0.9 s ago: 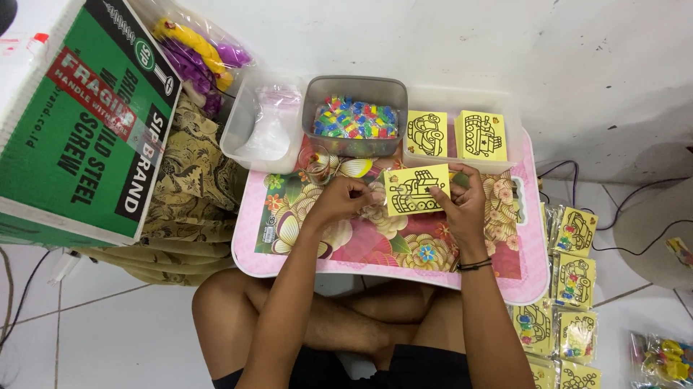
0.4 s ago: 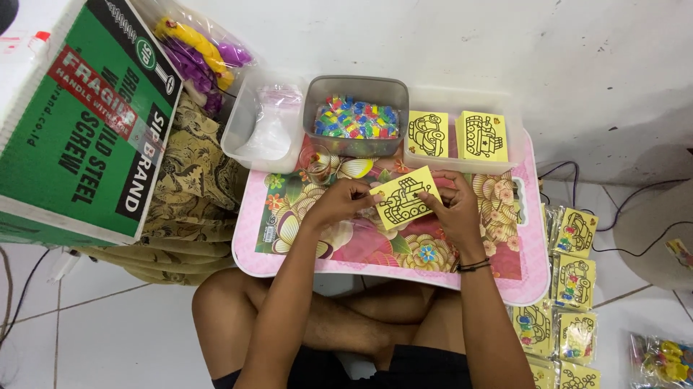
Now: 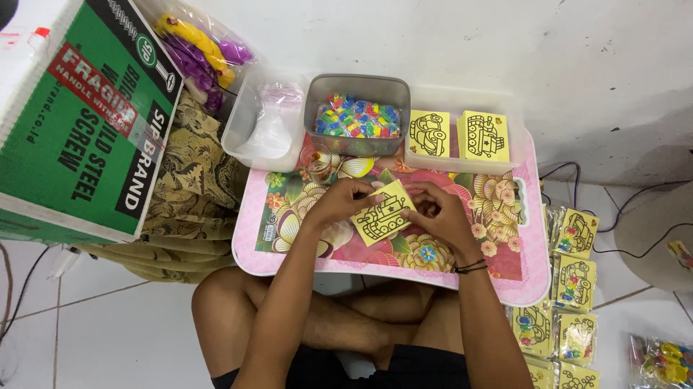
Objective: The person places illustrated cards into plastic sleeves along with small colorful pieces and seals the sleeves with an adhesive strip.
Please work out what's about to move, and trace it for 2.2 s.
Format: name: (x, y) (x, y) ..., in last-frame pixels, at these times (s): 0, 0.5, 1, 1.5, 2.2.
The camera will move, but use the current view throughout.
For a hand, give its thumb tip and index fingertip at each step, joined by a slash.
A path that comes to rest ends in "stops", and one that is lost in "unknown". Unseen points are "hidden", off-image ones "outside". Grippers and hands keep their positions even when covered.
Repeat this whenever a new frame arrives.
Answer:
yellow card with tank drawing: (383, 212) (403, 188) (396, 185) (385, 189) (387, 193)
clear plastic sleeve: (405, 201) (367, 201) (375, 189) (426, 187) (435, 192)
left hand: (380, 201)/(374, 209) (351, 168)/(371, 177) (368, 193)/(365, 196) (367, 199)/(373, 188) (369, 200)/(374, 191)
right hand: (401, 215)/(405, 189) (429, 189)/(439, 181) (432, 189)/(432, 179) (422, 195)/(420, 182) (416, 198)/(421, 176)

